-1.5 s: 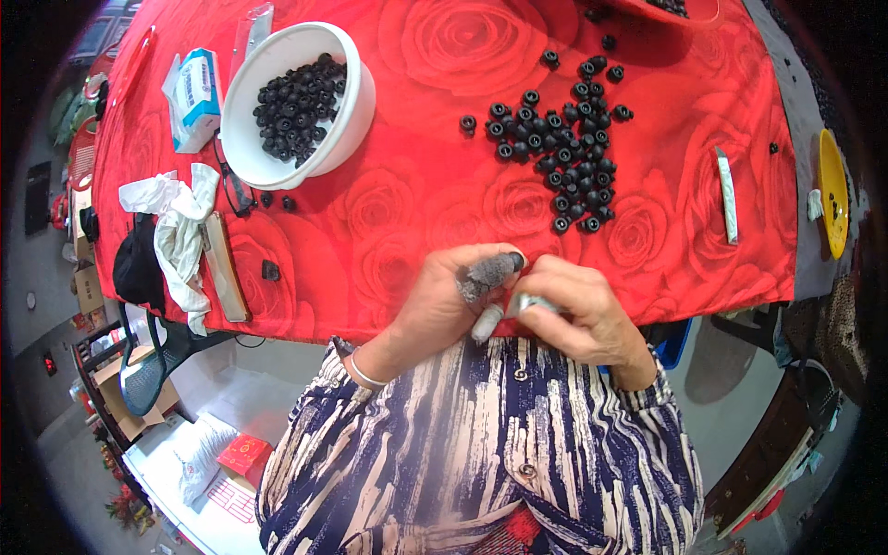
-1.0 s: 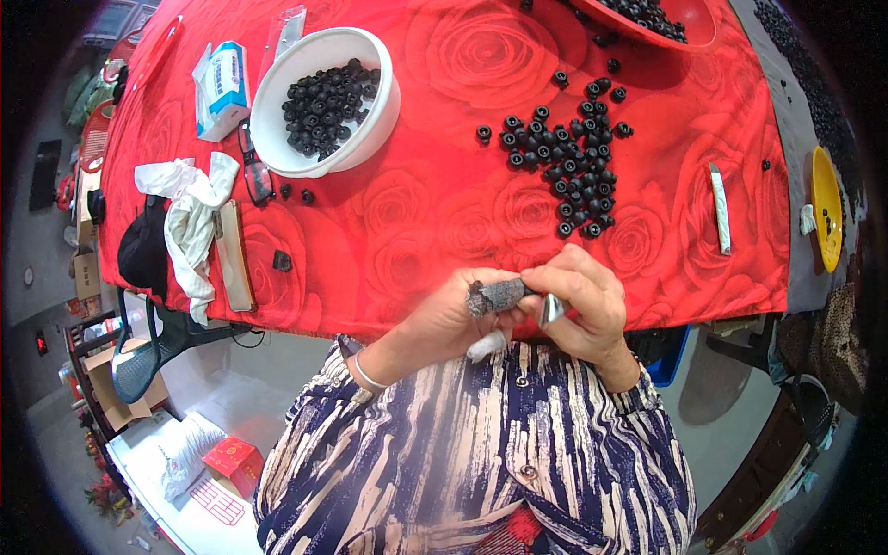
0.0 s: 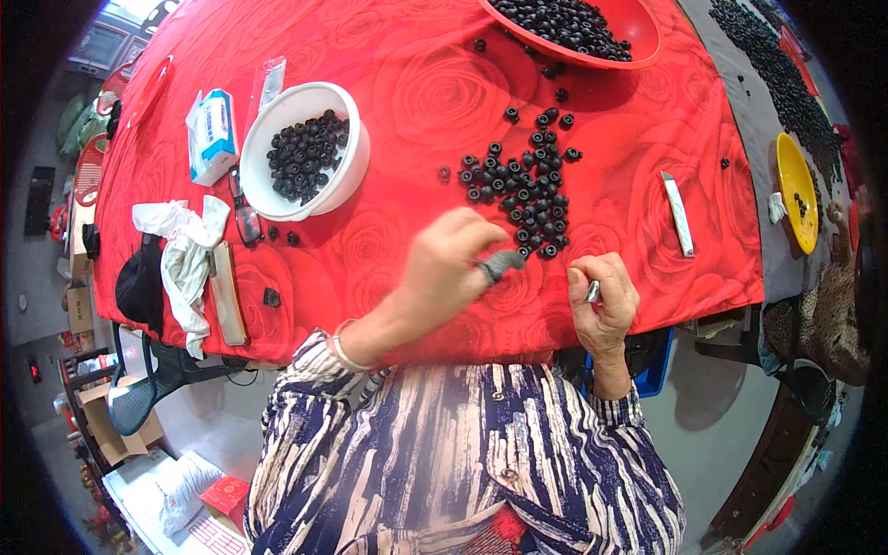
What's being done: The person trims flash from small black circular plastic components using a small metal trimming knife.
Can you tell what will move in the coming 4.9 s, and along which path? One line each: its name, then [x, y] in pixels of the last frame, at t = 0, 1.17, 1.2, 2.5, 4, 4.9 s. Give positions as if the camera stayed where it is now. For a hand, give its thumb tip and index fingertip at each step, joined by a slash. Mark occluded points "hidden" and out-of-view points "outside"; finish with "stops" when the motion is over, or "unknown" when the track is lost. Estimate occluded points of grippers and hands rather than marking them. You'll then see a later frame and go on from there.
small metal trimming knife: [592, 291] [521, 306] [520, 310] [537, 362] [513, 293] [528, 293]
black round plastic component: [523, 253] [490, 288] [490, 295] [491, 330] [497, 302] [486, 292]
left hand: [501, 252]/[495, 233] [472, 277]/[488, 269] [474, 284]/[490, 276] [484, 330]/[502, 328] [482, 302]/[503, 299] [473, 296]/[488, 295]
right hand: [571, 271]/[579, 265] [492, 298]/[495, 272] [494, 301]/[493, 276] [483, 350]/[492, 321] [515, 304]/[510, 283] [525, 305]/[522, 283]

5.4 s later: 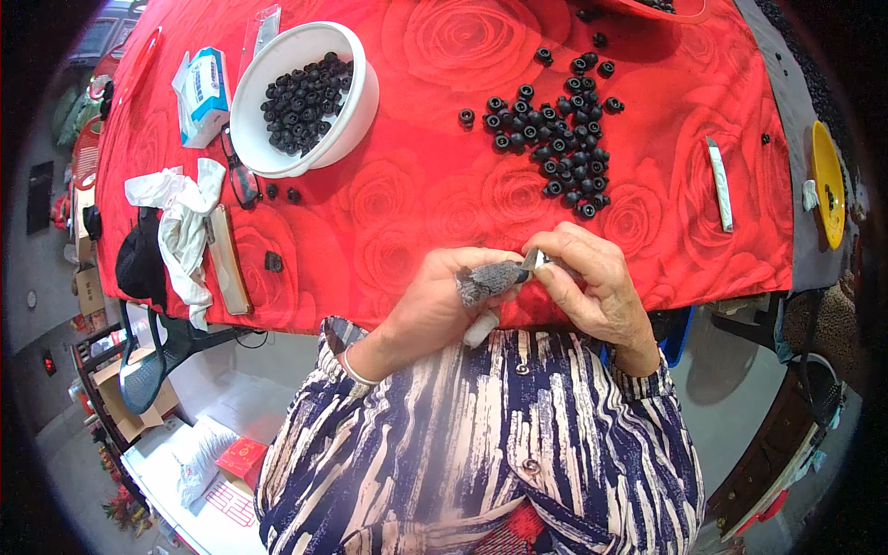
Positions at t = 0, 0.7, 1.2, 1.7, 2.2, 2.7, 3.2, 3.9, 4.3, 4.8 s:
small metal trimming knife: [536, 259] [536, 255] [522, 295] [576, 257] [573, 260] [570, 247] [565, 275] [548, 267] [542, 255] [539, 257]
black round plastic component: [466, 118] [466, 118] [466, 118] [466, 118] [470, 120] [516, 216] [514, 274] [517, 267] stops
left hand: [503, 265]/[524, 269] [504, 261]/[525, 269] [494, 277]/[512, 280] [265, 135]/[262, 108] [475, 129]/[466, 112] [483, 205]/[507, 211] [495, 271]/[517, 277] [499, 270]/[522, 256] [502, 272]/[525, 259] [503, 266]/[525, 263]
right hand: [541, 272]/[534, 253] [541, 275]/[535, 256] [520, 289]/[518, 255] [553, 242]/[561, 233] [551, 242]/[561, 232] [521, 246]/[536, 212] [506, 290]/[509, 258] [544, 282]/[543, 253] [538, 269]/[540, 249] [536, 271]/[536, 249]

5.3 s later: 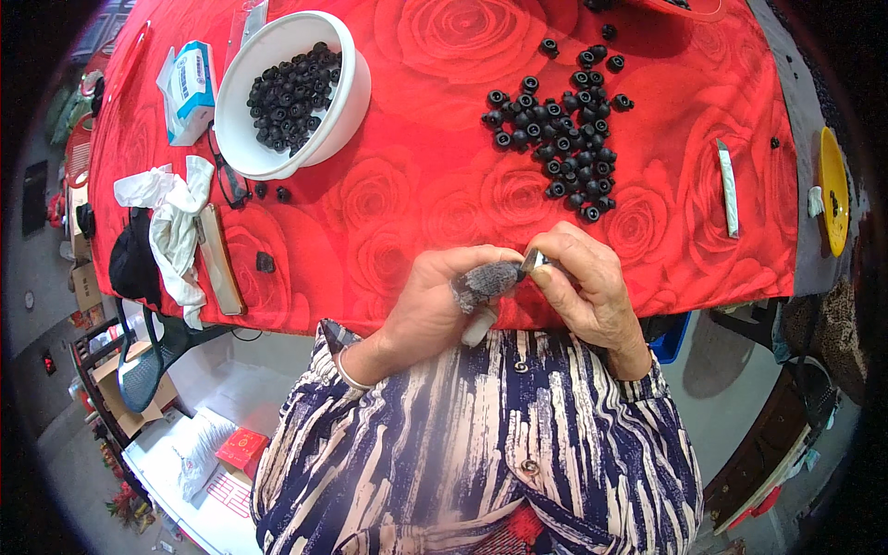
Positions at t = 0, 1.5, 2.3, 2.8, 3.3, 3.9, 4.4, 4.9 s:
small metal trimming knife: [536, 259] [517, 243] [521, 246] [515, 277] [545, 255] [546, 245] [549, 301] [545, 259]
black round plastic component: [518, 271] [486, 259] [504, 261] [497, 245] [500, 250] [498, 242] [507, 284] [505, 272]
left hand: [496, 273]/[518, 263] [462, 261]/[486, 240] [482, 258]/[506, 250] [479, 243]/[504, 243] [489, 281]/[499, 238] [488, 260]/[491, 228] [491, 277]/[511, 272] [487, 276]/[509, 257]
right hand: [535, 275]/[534, 255] [517, 258]/[514, 224] [526, 260]/[519, 237] [527, 285]/[513, 251] [517, 270]/[520, 241] [496, 251]/[508, 232] [504, 298]/[508, 273] [541, 276]/[534, 249]

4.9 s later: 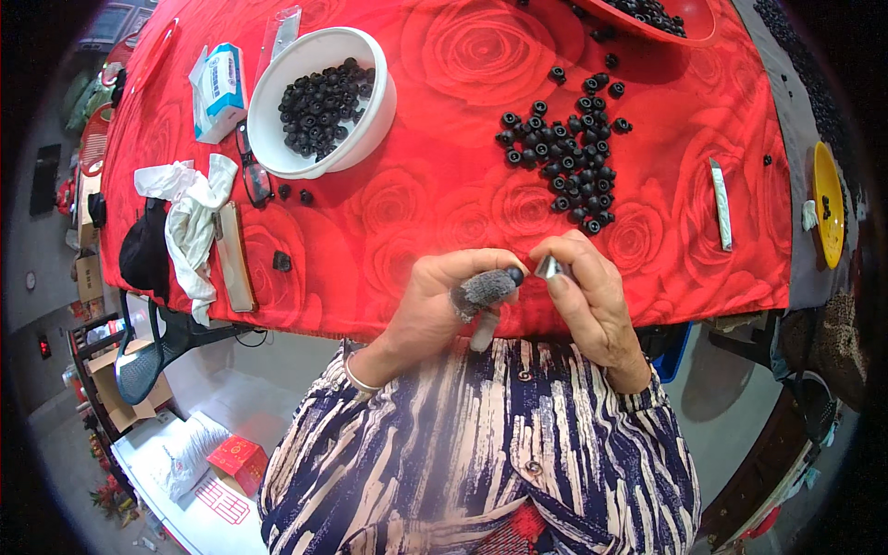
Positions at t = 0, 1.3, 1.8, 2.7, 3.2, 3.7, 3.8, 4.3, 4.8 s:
small metal trimming knife: [549, 266] [532, 258] [530, 262] [529, 259] [532, 266] [551, 295] [554, 298] [569, 276] [570, 279]
left hand: [496, 281]/[517, 266] [500, 271]/[518, 263] [499, 274]/[519, 265] [494, 273]/[513, 260] [492, 260]/[509, 246] [498, 270]/[512, 270] [498, 274]/[514, 274] [261, 131]/[262, 104] [503, 152]/[503, 136]
right hand: [545, 283]/[540, 257] [536, 268]/[529, 249] [535, 274]/[528, 255] [532, 271]/[527, 251] [529, 280]/[527, 255] [515, 280]/[521, 254] [513, 281]/[523, 258] [544, 256]/[555, 248] [546, 261]/[556, 252]

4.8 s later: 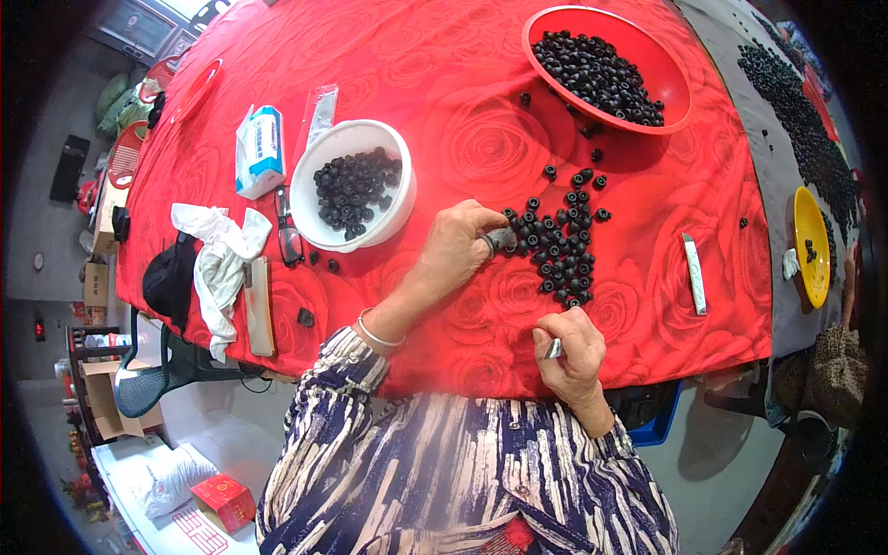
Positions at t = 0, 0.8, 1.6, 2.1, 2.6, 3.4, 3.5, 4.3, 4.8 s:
small metal trimming knife: [554, 348] [534, 333] [548, 401] [533, 344] [530, 343] [529, 340] [529, 341] [527, 343] [499, 391]
black round plastic component: [508, 229] [505, 326] [514, 357] [515, 354] [514, 353] [513, 349] [513, 349] [512, 352] [498, 323]
left hand: [502, 239]/[503, 224] [489, 322]/[502, 314] [504, 364]/[519, 352] [504, 362]/[519, 349] [501, 359]/[520, 346] [500, 354]/[518, 343] [500, 354]/[518, 344] [499, 352]/[515, 346] [488, 327]/[508, 333]
right hand: [535, 333]/[542, 325] [515, 346]/[517, 314] [518, 375]/[526, 356] [531, 353]/[531, 333] [530, 355]/[529, 333] [528, 351]/[528, 331] [529, 351]/[528, 331] [527, 354]/[527, 336] [513, 386]/[513, 371]

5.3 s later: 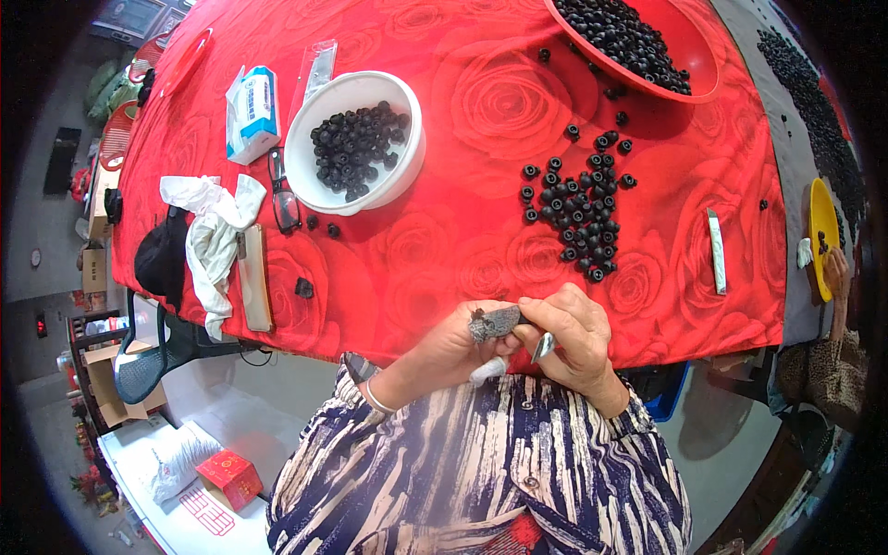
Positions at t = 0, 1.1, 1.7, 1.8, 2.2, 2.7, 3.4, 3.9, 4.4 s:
small metal trimming knife: [544, 345] [592, 320] [574, 324] [576, 319] [563, 296] [551, 295] [547, 297] [542, 303] [547, 332]
black round plastic component: [530, 215] [530, 215] [541, 210] [544, 218] [529, 297] [531, 302] [531, 302] [527, 310] [515, 287]
left hand: [505, 314]/[525, 321] [335, 168]/[333, 138] [526, 215]/[541, 198] [528, 232]/[542, 212] [519, 311]/[531, 288] [519, 313]/[535, 294] [519, 313]/[536, 294] [510, 316]/[530, 304] [501, 282]/[521, 287]
right hand: [517, 331]/[526, 303] [569, 295]/[576, 287] [556, 303]/[565, 290] [557, 307]/[567, 284] [561, 308]/[559, 284] [550, 308]/[552, 288] [546, 308]/[548, 288] [543, 315]/[544, 295] [545, 345]/[539, 325]

